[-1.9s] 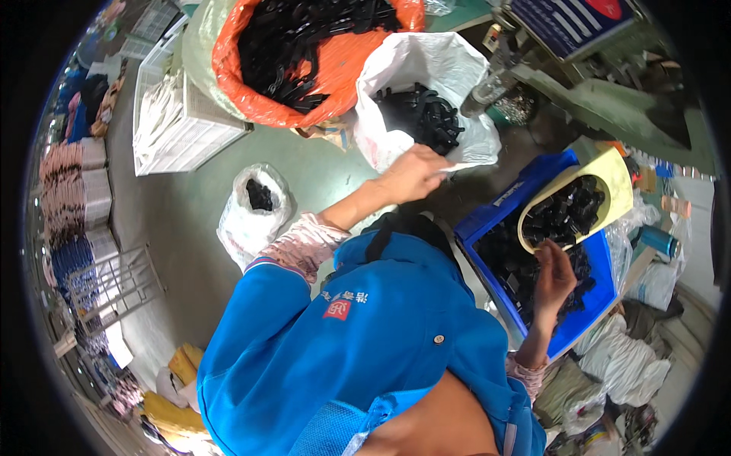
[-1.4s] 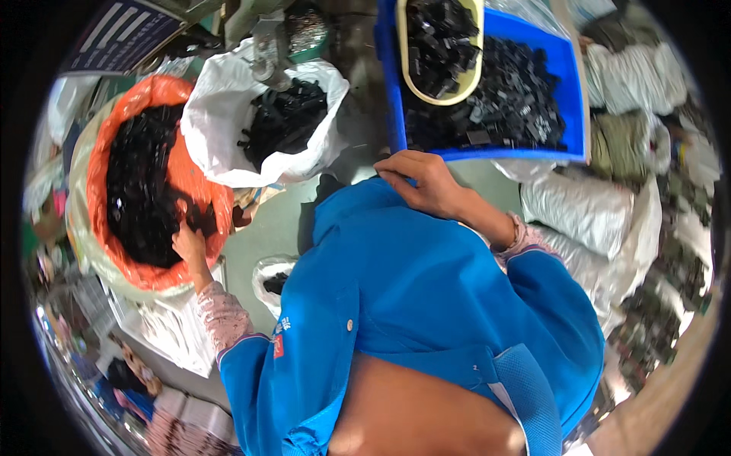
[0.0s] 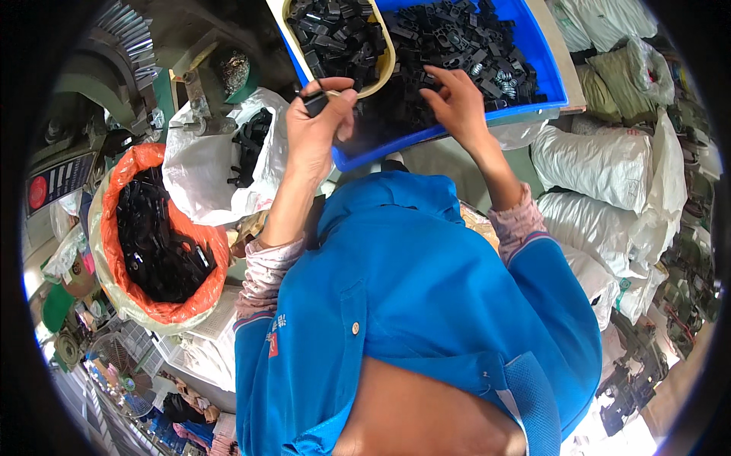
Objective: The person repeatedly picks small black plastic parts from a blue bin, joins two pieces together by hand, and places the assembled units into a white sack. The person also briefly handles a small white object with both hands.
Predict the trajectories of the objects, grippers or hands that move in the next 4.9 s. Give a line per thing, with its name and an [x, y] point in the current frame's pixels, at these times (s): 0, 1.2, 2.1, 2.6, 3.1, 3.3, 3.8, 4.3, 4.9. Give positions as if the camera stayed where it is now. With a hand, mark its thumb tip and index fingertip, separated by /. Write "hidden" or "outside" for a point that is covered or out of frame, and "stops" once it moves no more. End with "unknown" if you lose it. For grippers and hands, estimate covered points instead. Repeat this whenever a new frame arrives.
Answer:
curved black plastic lever: [316, 105] [386, 103] [396, 106] [392, 115] [373, 109] [374, 108] [333, 118] [295, 140] [261, 156]
small black rectangular plastic sleeve: [431, 82] hidden [427, 113] [421, 121] [404, 111] [405, 108] [356, 108] [309, 124] [268, 130]
small metal coil spring: hidden [474, 66] [433, 109] [427, 118] [412, 104] [412, 103] hidden hidden hidden
small metal coil spring: hidden hidden hidden hidden hidden hidden [378, 94] [303, 122] [266, 126]
left hand: [352, 97]/[351, 89] [405, 100]/[403, 85] [426, 104]/[417, 100] [420, 114]/[413, 111] [402, 99]/[398, 99] [401, 99]/[391, 96] [369, 116]/[356, 100] [325, 136]/[309, 118] [281, 136]/[261, 127]
right hand: [427, 93]/[429, 71] [475, 66]/[481, 64] [442, 117]/[439, 101] [431, 127]/[428, 114] [478, 95]/[478, 84] [463, 95]/[462, 83] [388, 97]/[383, 90] [325, 120]/[308, 120] [297, 144]/[292, 127]

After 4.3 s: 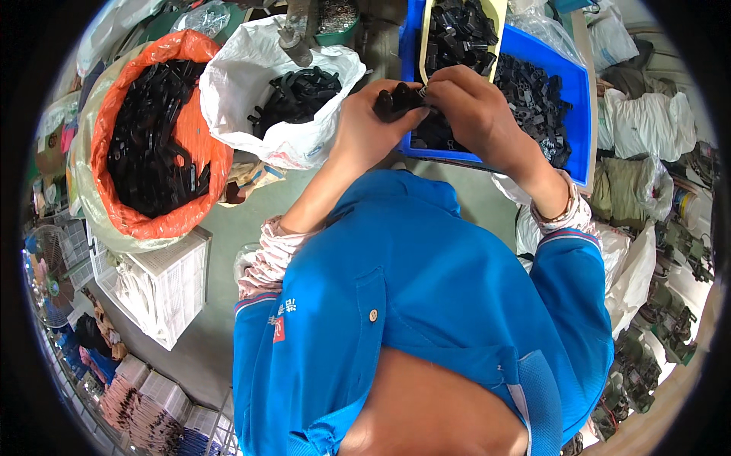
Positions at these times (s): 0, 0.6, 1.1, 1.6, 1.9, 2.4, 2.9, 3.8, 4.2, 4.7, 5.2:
curved black plastic lever: [392, 104] [348, 99] [353, 96] [359, 116] [373, 139] [382, 133] [391, 128] [414, 115] [407, 100] [349, 77] [287, 84]
small black rectangular plastic sleeve: [413, 98] [372, 80] [396, 94] [403, 92] [429, 79] [422, 89] [422, 86] [430, 103] hidden hidden hidden
small metal coil spring: [424, 92] [373, 75] [382, 83] [389, 89] [415, 85] [411, 104] [410, 102] hidden hidden hidden hidden
black plastic hinge end piece: hidden hidden hidden hidden hidden hidden hidden hidden [474, 65] [399, 59] [328, 61]
left hand: [424, 116]/[414, 93] [382, 92]/[366, 73] [372, 99]/[369, 93] [370, 92]/[374, 87] [389, 115]/[396, 99] [403, 123]/[406, 106] [407, 119]/[412, 105] [425, 125]/[412, 104] [412, 113]/[393, 109] [353, 95]/[335, 105] [292, 97]/[276, 100]
right hand: [440, 103]/[433, 94] [391, 108]/[387, 91] [410, 100]/[403, 86] [422, 93]/[414, 88] [449, 75]/[434, 63] [437, 81]/[428, 74] [434, 79]/[426, 73] [435, 105]/[437, 109] [463, 62]/[466, 54] [416, 62]/[407, 50] [329, 69]/[325, 53]

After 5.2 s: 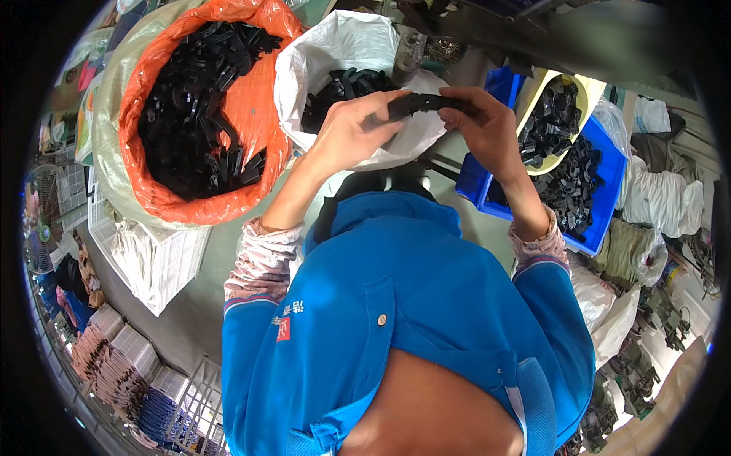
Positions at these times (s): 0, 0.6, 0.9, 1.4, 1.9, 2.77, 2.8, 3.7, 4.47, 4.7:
curved black plastic lever: [394, 111] [396, 63] [399, 54] [392, 54] [385, 55] hidden hidden hidden hidden hidden
curved black plastic lever: hidden hidden hidden hidden hidden [174, 162] [168, 165] [486, 163] [529, 203] [532, 202]
black plastic hinge end piece: [443, 104] [433, 62] [434, 56] [434, 59] [428, 56] hidden hidden hidden hidden hidden
left hand: [395, 126]/[379, 124] [387, 76]/[397, 48] [392, 67]/[400, 45] [376, 67]/[380, 54] [379, 65]/[381, 53] [172, 159]/[169, 155] [160, 161]/[158, 155] [501, 183]/[497, 170] [535, 219]/[537, 204] [544, 211]/[545, 194]
right hand: [443, 114]/[441, 93] [427, 71]/[425, 52] [431, 66]/[434, 51] [444, 54]/[443, 45] [437, 58]/[435, 44] [449, 46]/[442, 42] [446, 46]/[438, 42] [517, 193]/[523, 198] [562, 219]/[565, 213] [557, 219]/[558, 211]

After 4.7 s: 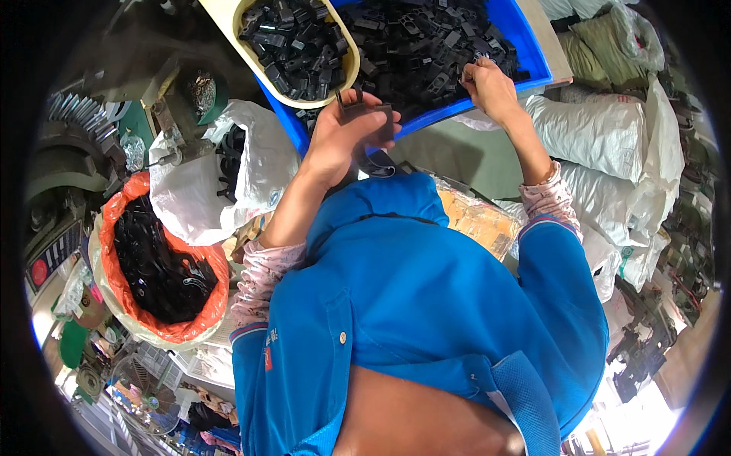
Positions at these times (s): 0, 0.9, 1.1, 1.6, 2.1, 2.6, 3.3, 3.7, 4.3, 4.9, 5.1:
curved black plastic lever: [363, 121] [383, 114] [373, 109] [385, 91] [392, 106] [363, 103] [240, 176] [217, 185] [243, 193] [261, 180] [262, 179]
small black rectangular plastic sleeve: [385, 117] [405, 115] [396, 111] [417, 87] [413, 110] [392, 93] [245, 151] [242, 142] [243, 123] [252, 121] [255, 124]
small metal coil spring: hidden hidden [466, 77] [423, 78] [427, 77] [402, 80] [242, 146] [232, 154] [239, 134] [257, 140] [260, 143]
left hand: [379, 116]/[380, 94] [408, 96]/[407, 86] [399, 91]/[396, 81] [417, 83]/[407, 72] [424, 90]/[420, 90] [399, 106]/[387, 89] [258, 152]/[239, 147] [229, 166]/[229, 167] [221, 175]/[227, 162] [263, 168]/[260, 145] [266, 166]/[263, 144]
right hand: [472, 84]/[464, 76] [472, 82]/[467, 75] [474, 78]/[474, 69] [436, 74]/[427, 71] [435, 72]/[430, 63] [414, 79]/[408, 73] [245, 138]/[224, 111] [251, 135]/[244, 130] [245, 110]/[238, 107] [251, 108]/[248, 103] [253, 111]/[250, 106]

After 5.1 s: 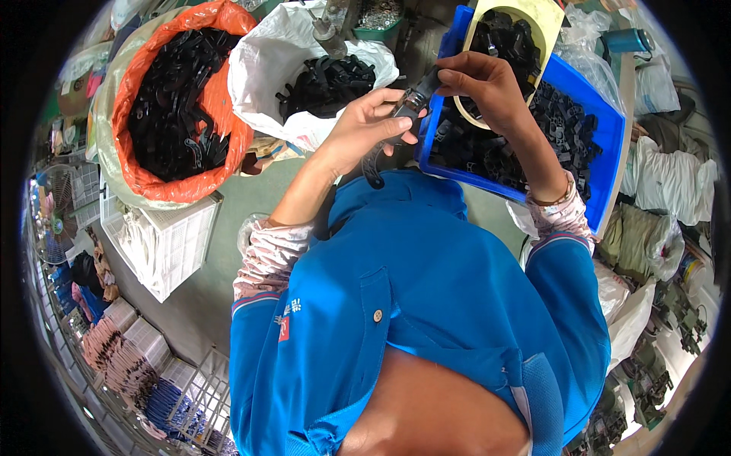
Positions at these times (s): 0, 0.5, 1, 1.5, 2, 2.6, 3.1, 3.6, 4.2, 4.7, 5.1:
curved black plastic lever: [389, 125] [399, 124] [432, 114] [419, 104] [357, 76] [314, 55] [305, 37] [320, 32] [307, 31] [318, 28] hidden
small black rectangular plastic sleeve: [428, 84] [425, 100] hidden hidden hidden hidden hidden hidden hidden hidden hidden
black plastic hinge end piece: hidden hidden hidden [508, 93] [401, 59] [356, 37] [344, 28] [353, 24] [343, 23] [345, 15] hidden
left hand: [409, 121]/[414, 102] [418, 121]/[419, 106] [443, 133]/[426, 112] [424, 118]/[404, 121] [363, 92]/[341, 96] [314, 70]/[295, 71] [303, 50]/[306, 27] [319, 42]/[326, 20] [301, 46]/[297, 35] [311, 45]/[307, 34] [217, 114]/[208, 107]
right hand: [443, 76]/[436, 68] [439, 94]/[437, 88] [455, 116]/[457, 114] [507, 99]/[511, 84] [422, 59]/[411, 51] [356, 45]/[357, 35] [339, 36]/[340, 24] [348, 29]/[352, 24] [381, 26]/[383, 12] [396, 30]/[394, 12] [409, 7]/[413, 4]

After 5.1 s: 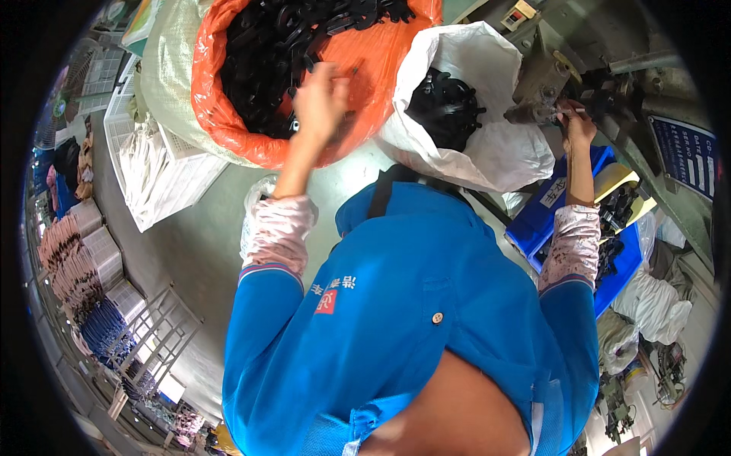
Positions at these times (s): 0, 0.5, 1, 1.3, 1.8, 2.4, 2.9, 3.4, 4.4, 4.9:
curved black plastic lever: hidden hidden hidden hidden [555, 204] [560, 237] [574, 246] [570, 248] [533, 201] [528, 181]
small black rectangular plastic sleeve: hidden hidden hidden hidden [564, 243] [557, 265] [573, 267] [575, 259] [552, 210] [559, 203]
small metal coil spring: hidden hidden hidden hidden hidden hidden hidden [582, 265] [546, 207] [549, 197]
left hand: [347, 82]/[337, 67] [319, 71]/[288, 58] [285, 65]/[281, 62] [259, 43]/[262, 49] [557, 230]/[558, 217] [562, 260]/[560, 250] [571, 270]/[580, 255] [568, 266]/[578, 252] [542, 209]/[542, 203] [542, 203]/[533, 185]
right hand: [564, 101]/[565, 97] [570, 117]/[569, 108] [537, 96]/[540, 91] [535, 178]/[543, 170] [558, 239]/[568, 241] [553, 281]/[564, 280] [569, 263]/[570, 260] [583, 270]/[586, 267] [561, 221]/[559, 204] [570, 213]/[567, 195]

